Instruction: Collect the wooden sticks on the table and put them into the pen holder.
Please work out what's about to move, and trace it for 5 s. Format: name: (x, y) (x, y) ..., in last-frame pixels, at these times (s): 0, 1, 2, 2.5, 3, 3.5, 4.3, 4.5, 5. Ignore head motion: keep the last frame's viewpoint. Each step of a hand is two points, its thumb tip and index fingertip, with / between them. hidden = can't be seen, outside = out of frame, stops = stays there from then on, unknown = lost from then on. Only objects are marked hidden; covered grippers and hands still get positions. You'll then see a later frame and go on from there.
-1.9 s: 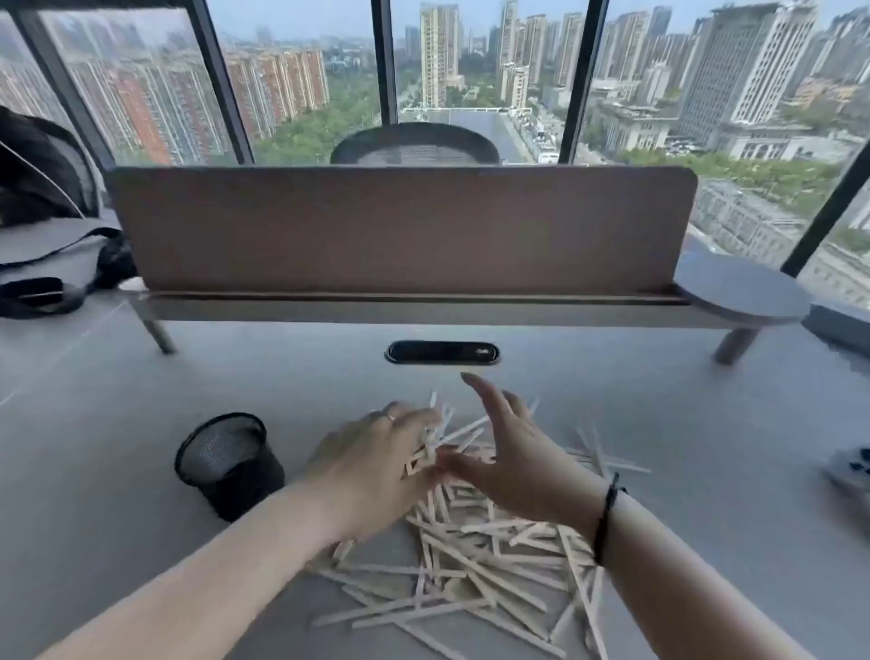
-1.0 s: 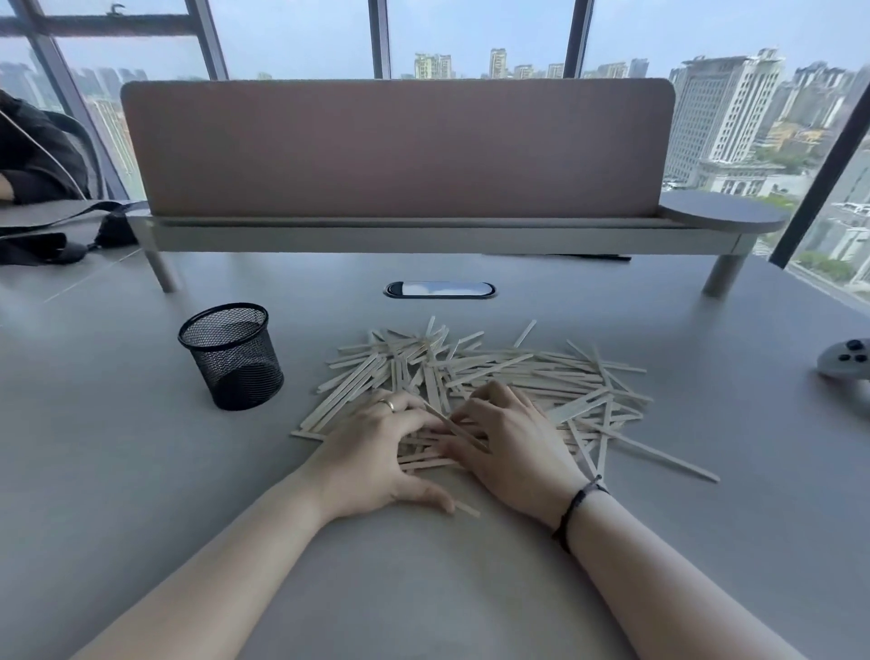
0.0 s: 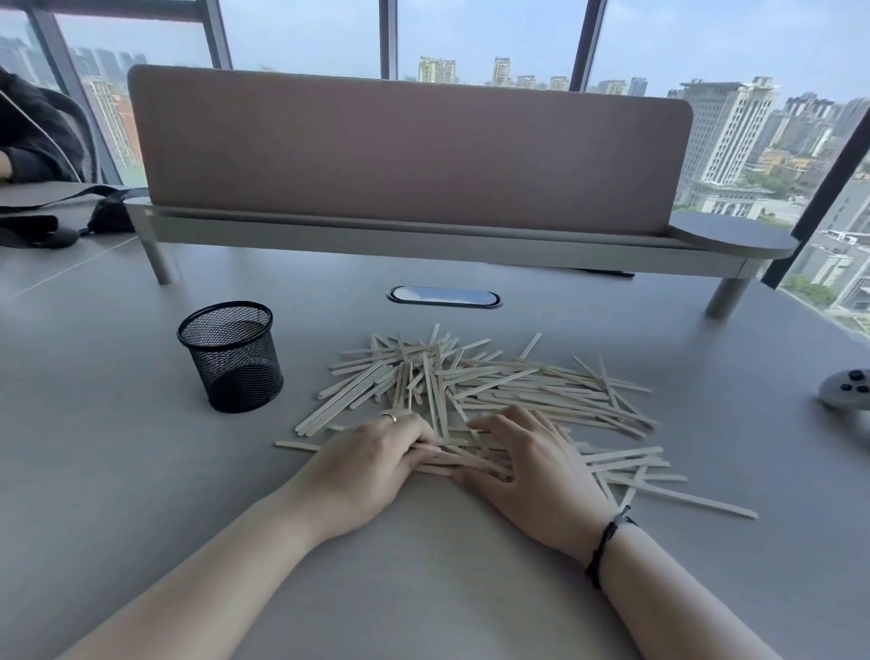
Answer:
bunch of wooden sticks: (424, 455) (319, 398) (416, 468) (387, 429) (340, 389) (364, 413) (412, 444) (411, 440) (336, 389)
bunch of wooden sticks: hidden hidden (485, 454) (487, 452) (566, 407) (617, 399) (444, 371) (445, 388) (439, 459)
left hand: (431, 448)/(435, 446) (337, 355)/(337, 380) (459, 518)/(463, 423) (393, 426)/(410, 413) (362, 361)/(358, 433) (417, 403)/(345, 446) (442, 448)/(436, 469) (425, 445)/(430, 452) (372, 368)/(369, 415)
right hand: (456, 470)/(464, 419) (458, 461)/(478, 434) (447, 460)/(477, 452) (450, 457)/(502, 457) (537, 375)/(562, 438) (631, 299)/(624, 359) (414, 277)/(411, 325) (420, 292)/(415, 337) (388, 408)/(399, 427)

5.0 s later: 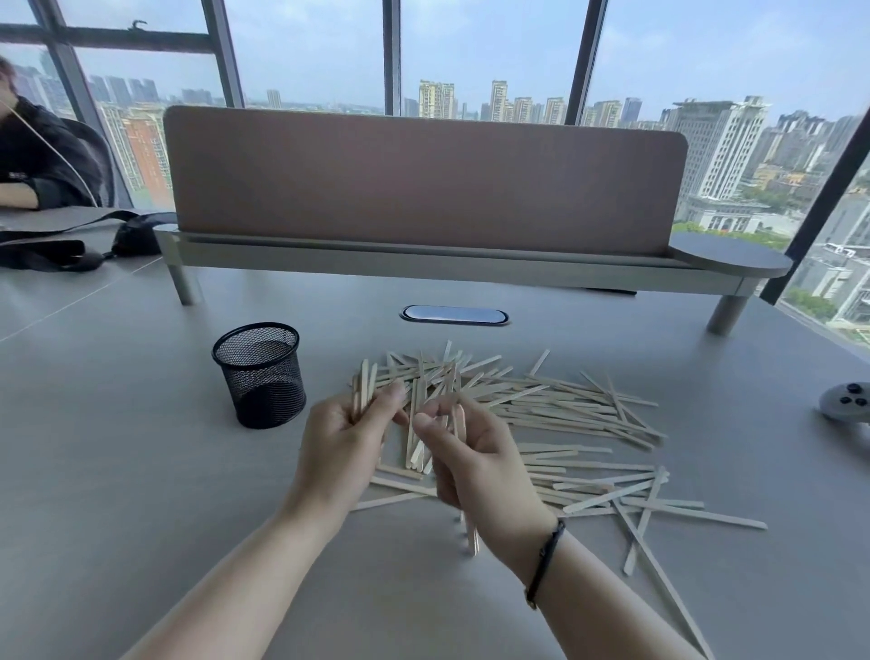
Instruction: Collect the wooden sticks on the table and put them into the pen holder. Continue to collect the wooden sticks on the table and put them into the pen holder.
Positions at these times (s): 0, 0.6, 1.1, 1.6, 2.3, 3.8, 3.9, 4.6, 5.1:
bunch of wooden sticks: (363, 406) (370, 425) (412, 428) (197, 267) (251, 356) (254, 366) stops
bunch of wooden sticks: (465, 469) (455, 437) (426, 439) (195, 266) (250, 356) hidden hidden hidden hidden
bunch of wooden sticks: hidden hidden hidden hidden hidden hidden hidden (466, 390) (431, 393)
left hand: (400, 386)/(396, 430) (421, 407)/(403, 447) (430, 416)/(423, 444) (196, 193)/(195, 258) (248, 249)/(251, 286) (429, 473)/(435, 445) (446, 480)/(438, 445) (465, 416)/(466, 404) (440, 372)/(432, 394)
right hand: (416, 422)/(427, 440) (404, 447)/(447, 474) (405, 467)/(425, 477) (396, 473)/(401, 462) (384, 495)/(389, 480) (448, 478)/(493, 465) (446, 478)/(501, 468) (450, 492)/(487, 462) (450, 492)/(499, 465)

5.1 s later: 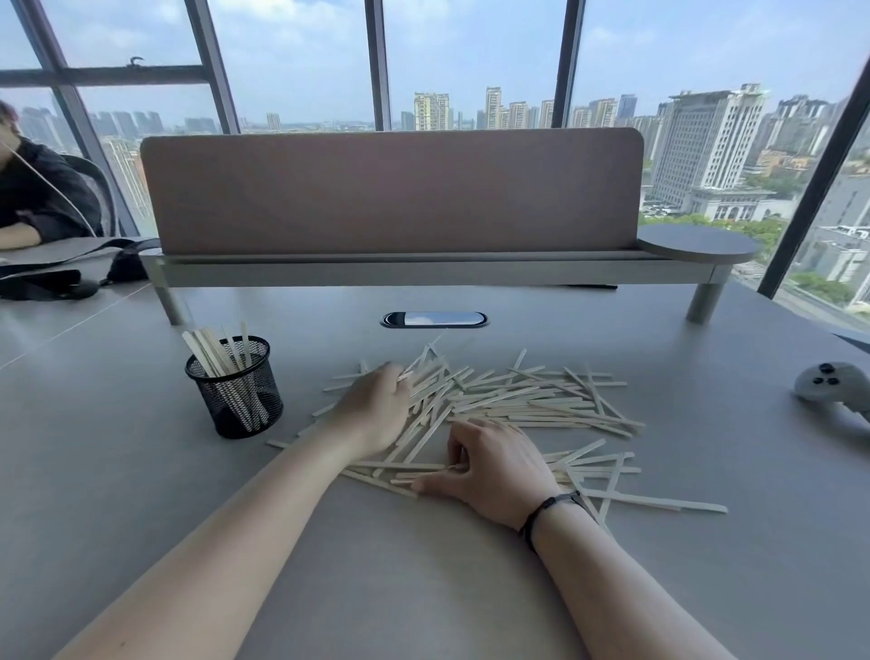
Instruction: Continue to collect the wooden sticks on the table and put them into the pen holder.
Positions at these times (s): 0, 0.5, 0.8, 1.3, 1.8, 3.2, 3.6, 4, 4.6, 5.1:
bunch of wooden sticks: (397, 395) (314, 392) (297, 416) (315, 433) (324, 433) (314, 426) (324, 430) (309, 425) (322, 435) (321, 447)
bunch of wooden sticks: hidden hidden (461, 472) (475, 471) (467, 464) (451, 428) (416, 445) (404, 434) (412, 408) (409, 450)
left hand: (404, 373)/(399, 395) (347, 364)/(313, 415) (330, 370)/(301, 423) (348, 379)/(324, 434) (355, 384)/(327, 438) (344, 371)/(335, 407) (348, 373)/(356, 423) (299, 357)/(333, 390) (352, 378)/(351, 418) (363, 387)/(328, 442)
right hand: (411, 489)/(463, 461) (407, 486)/(455, 459) (437, 511)/(462, 450) (467, 489)/(475, 461) (453, 475)/(460, 462) (423, 420)/(463, 437) (389, 471)/(448, 455) (393, 437)/(438, 450) (365, 385)/(404, 437) (359, 398)/(418, 449)

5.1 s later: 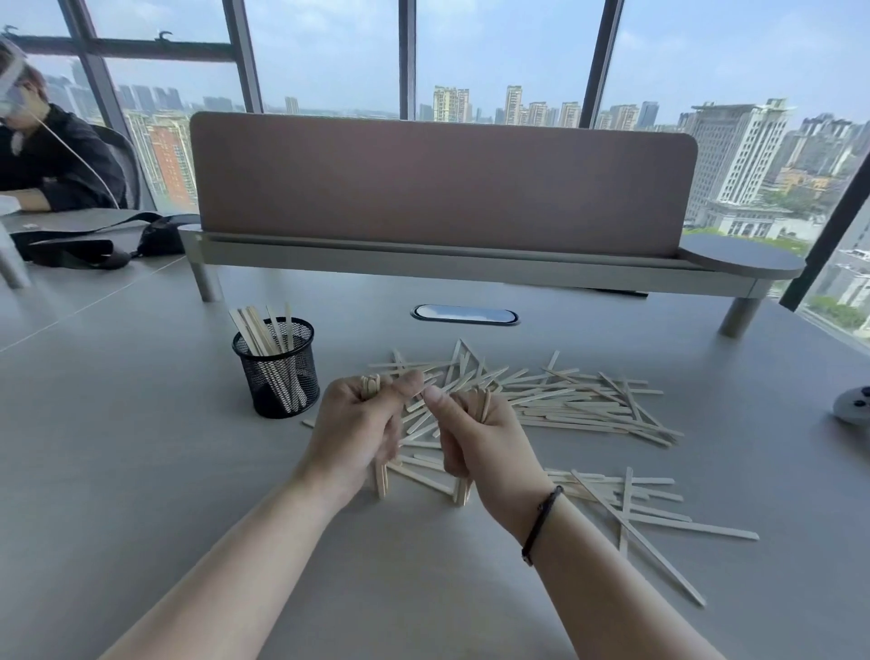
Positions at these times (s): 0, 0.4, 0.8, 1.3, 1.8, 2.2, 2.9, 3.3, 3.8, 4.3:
bunch of wooden sticks: (375, 433) (253, 356) (242, 305) (260, 342) hidden hidden hidden hidden hidden hidden
bunch of wooden sticks: (470, 442) (402, 376) (277, 264) (278, 334) hidden hidden hidden hidden hidden hidden
pile of wooden sticks: (533, 429) (533, 429) (533, 429) (533, 429) (533, 429) (525, 453) (495, 426) (490, 430) stops
left hand: (420, 376)/(384, 429) (263, 259)/(226, 315) (247, 230)/(243, 268) (257, 273)/(260, 278) (430, 468)/(407, 391) (485, 477)/(456, 400) (493, 495)/(467, 397) (475, 495)/(461, 406) (445, 442)/(435, 403) (448, 446)/(433, 399)
right hand: (421, 387)/(472, 442) (372, 323)/(407, 368) (273, 196)/(287, 250) (292, 269)/(282, 274) (512, 475)/(522, 422) (542, 516)/(547, 447) (463, 389)/(473, 381) (492, 395)/(520, 385) (471, 435)/(477, 429) (487, 426)/(482, 429)

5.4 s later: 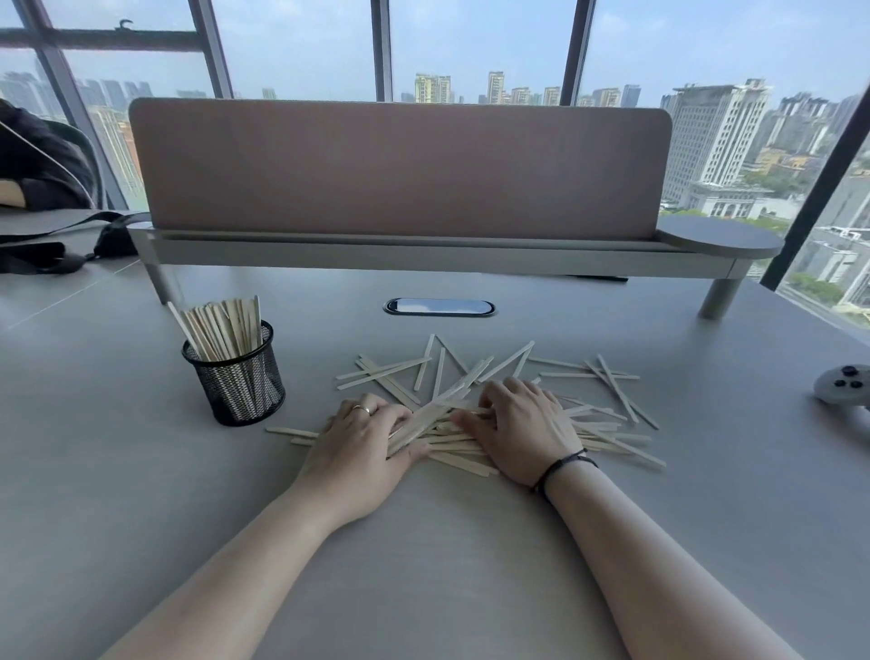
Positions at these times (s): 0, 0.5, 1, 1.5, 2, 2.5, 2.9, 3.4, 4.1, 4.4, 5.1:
bunch of wooden sticks: (401, 429) (396, 428) (365, 411) (347, 366) (358, 392) (354, 437) (335, 444) (323, 429) (208, 322) (229, 353) (218, 351)
bunch of wooden sticks: (517, 419) (517, 418) (523, 408) (513, 390) (490, 320) (469, 386) (465, 422) (466, 415) (217, 302) (230, 346) (239, 349)
left hand: (432, 444)/(410, 417) (403, 445)/(403, 440) (360, 424)/(362, 431) (351, 367)/(337, 411) (393, 390)/(342, 444) (387, 391)/(350, 446) (368, 374)/(342, 435) (348, 361)/(315, 430) (188, 248)/(181, 251) (186, 277)/(210, 292) (287, 360)/(282, 329)
right hand: (454, 413)/(488, 416) (449, 412)/(494, 421) (470, 394)/(518, 415) (483, 377)/(521, 396) (454, 244)/(492, 313) (438, 326)/(463, 374) (435, 352)/(458, 403) (433, 339)/(471, 393) (178, 213)/(203, 251) (214, 286)/(207, 301) (291, 372)/(283, 337)

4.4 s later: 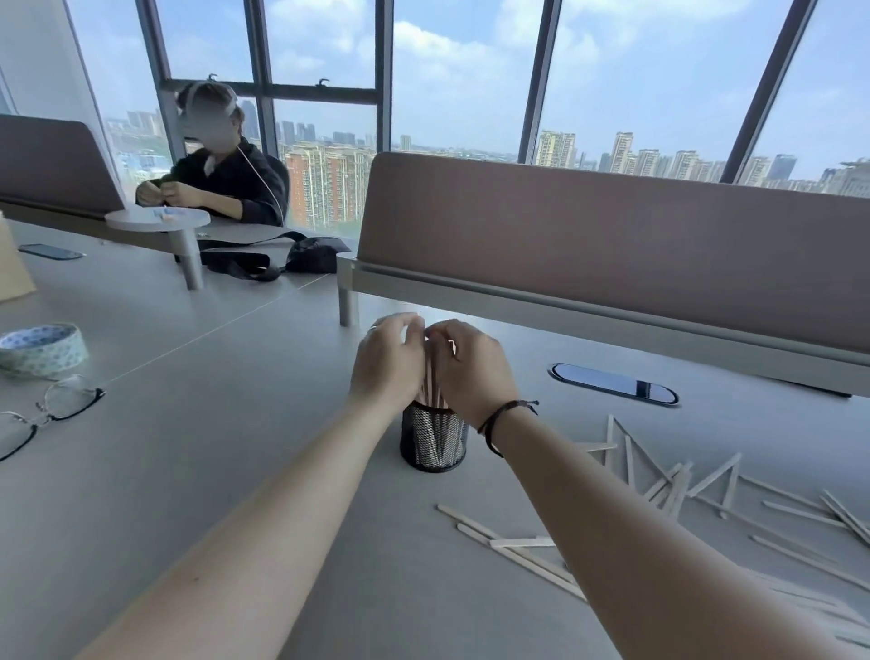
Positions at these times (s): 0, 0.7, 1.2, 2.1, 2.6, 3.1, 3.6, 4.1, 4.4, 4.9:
bunch of wooden sticks: (439, 395) (460, 404) hidden hidden hidden hidden hidden hidden hidden hidden
pile of wooden sticks: (673, 544) (673, 544) (679, 586) (679, 567) (664, 556) (650, 552) (632, 566) (641, 557) (644, 564) (656, 576)
left hand: (413, 320)/(423, 335) (523, 434)/(518, 399) outside/(629, 493) (664, 588)/(646, 534) (674, 596)/(600, 491) (670, 608)/(613, 464) (693, 645)/(633, 483) (677, 599)/(641, 517) (677, 604)/(636, 535) (643, 591)/(648, 603)
right hand: (439, 334)/(426, 346) (513, 443)/(499, 399) (746, 582)/(741, 524) (771, 527)/(783, 497) (813, 498)/outside (728, 515)/(734, 522) (645, 533)/(635, 533) (692, 486)/(692, 506) (673, 506)/(677, 518) (673, 503)/(685, 528)

